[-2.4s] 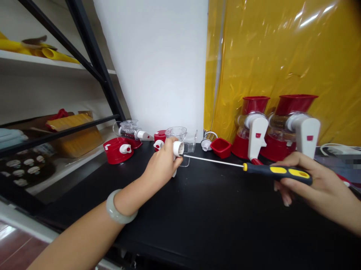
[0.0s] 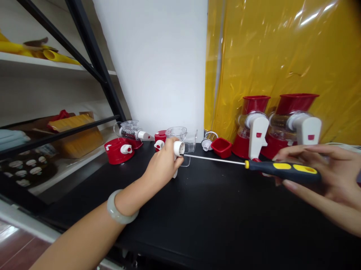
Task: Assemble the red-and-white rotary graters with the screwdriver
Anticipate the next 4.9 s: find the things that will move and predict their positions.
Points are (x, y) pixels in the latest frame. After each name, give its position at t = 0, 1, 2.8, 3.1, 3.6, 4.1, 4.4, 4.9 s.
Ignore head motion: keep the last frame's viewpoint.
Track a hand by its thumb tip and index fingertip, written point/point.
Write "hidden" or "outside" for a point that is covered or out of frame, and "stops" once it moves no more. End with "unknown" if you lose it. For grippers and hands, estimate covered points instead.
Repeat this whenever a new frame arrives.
right hand: (286, 179)/(297, 155) (282, 182)/(281, 154) (287, 183)/(295, 160) (283, 175)/(277, 170) (292, 180)/(290, 168) (291, 187)/(291, 168) (289, 174)/(281, 169) (283, 173)/(281, 176)

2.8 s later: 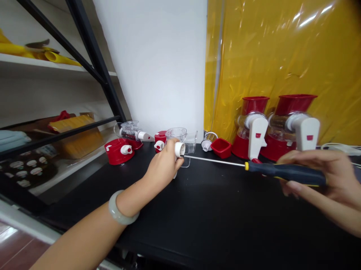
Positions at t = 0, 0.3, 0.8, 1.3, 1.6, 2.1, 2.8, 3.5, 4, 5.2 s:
right hand: (286, 183)/(293, 160) (281, 175)/(275, 170) (291, 180)/(288, 168) (289, 187)/(290, 168) (287, 174)/(280, 169) (281, 173)/(280, 176) (287, 168)/(283, 163) (277, 168)/(283, 176) (282, 186)/(286, 175) (277, 169)/(278, 174)

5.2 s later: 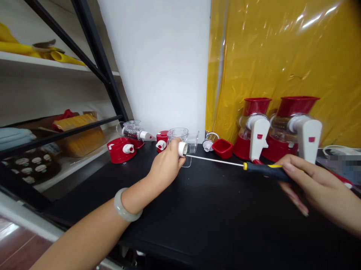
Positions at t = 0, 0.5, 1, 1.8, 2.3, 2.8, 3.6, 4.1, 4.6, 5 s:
black-and-yellow screwdriver: hidden hidden hidden (279, 160) (274, 167) (274, 170) hidden (271, 176) hidden hidden
white crank handle with red grip: (181, 153) (180, 153) (180, 153) (181, 157) (182, 162) (185, 161) (185, 160) (184, 160) (184, 158) (184, 156)
left hand: (180, 157)/(180, 143) (179, 157)/(180, 143) (179, 156)/(179, 142) (183, 158)/(179, 142) (186, 164)/(182, 146) (187, 164)/(187, 148) (186, 163)/(185, 147) (186, 163)/(185, 147) (184, 161)/(182, 145) (183, 160)/(180, 144)
right hand: (279, 169)/(280, 175) (284, 176)/(281, 178) (273, 193)/(275, 180) (309, 155)/(305, 162) (309, 160)/(306, 164) unknown

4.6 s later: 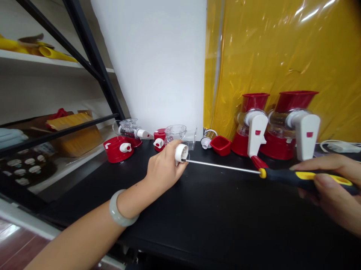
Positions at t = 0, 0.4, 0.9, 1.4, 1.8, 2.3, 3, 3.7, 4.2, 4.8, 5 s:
black-and-yellow screwdriver: (266, 174) (264, 175) (257, 166) (272, 158) (292, 190) (296, 212) (250, 174) stops
white crank handle with red grip: (180, 156) (180, 154) (179, 151) (180, 148) (125, 172) (134, 168) (118, 176) stops
clear plastic grater housing: (183, 137) (183, 137) (183, 137) (183, 137) (183, 137) (183, 137) (183, 137) (179, 143) (182, 142) (202, 134) (192, 125)
red grater base with white knob: (160, 140) (160, 140) (160, 140) (160, 140) (160, 140) (160, 140) (160, 140) (162, 142) (164, 142) (181, 162) (182, 164)
left hand: (181, 159)/(179, 142) (180, 158)/(177, 142) (178, 156)/(175, 142) (176, 154)/(177, 139) (139, 166)/(139, 159) (140, 170)/(147, 154) (145, 163)/(146, 143) (165, 135)/(161, 130) (171, 142)/(156, 125) (178, 165)/(176, 134) (180, 164)/(176, 131)

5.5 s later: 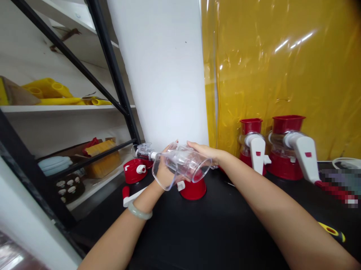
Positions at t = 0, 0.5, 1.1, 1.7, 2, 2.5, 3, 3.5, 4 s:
clear plastic grater housing: (180, 165) (184, 154) (196, 153) (196, 155) (195, 155) (196, 156) (194, 160) stops
left hand: (191, 178)/(174, 145) (188, 168)/(173, 147) (193, 185)/(190, 157) (197, 185)/(190, 156) (197, 184)/(193, 158) (197, 184)/(193, 158) (193, 181)/(190, 158) (195, 182)/(188, 154) (195, 182)/(188, 154)
right hand: (186, 142)/(183, 154) (182, 143)/(184, 123) (194, 138)/(195, 124) (192, 146)/(192, 130) (191, 149)/(189, 133) (194, 149)/(191, 132) (187, 154)/(194, 133) (184, 150)/(197, 137) (182, 150)/(197, 137)

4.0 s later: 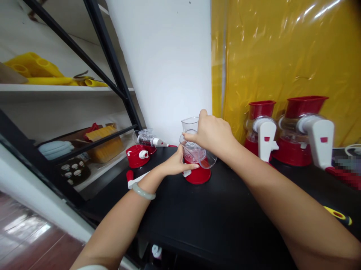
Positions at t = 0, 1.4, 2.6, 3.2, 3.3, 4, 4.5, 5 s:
white crank handle with red grip: (139, 178) (139, 178) (148, 176) (171, 146) (169, 150) (171, 154) (167, 154) (163, 156)
metal grater drum: (219, 146) (219, 146) hidden hidden hidden (215, 143) (225, 128) (218, 136)
left hand: (197, 167)/(190, 139) (192, 166)/(195, 153) (158, 179)/(156, 175) (176, 146)/(174, 136) (175, 148)/(171, 140) (175, 151)/(170, 145) stops
right hand: (184, 134)/(201, 121) (204, 133)/(197, 114) (200, 135)/(194, 116) (211, 139)/(215, 136) (214, 141)/(218, 137) (213, 141)/(216, 138) (225, 116)/(229, 117) unknown

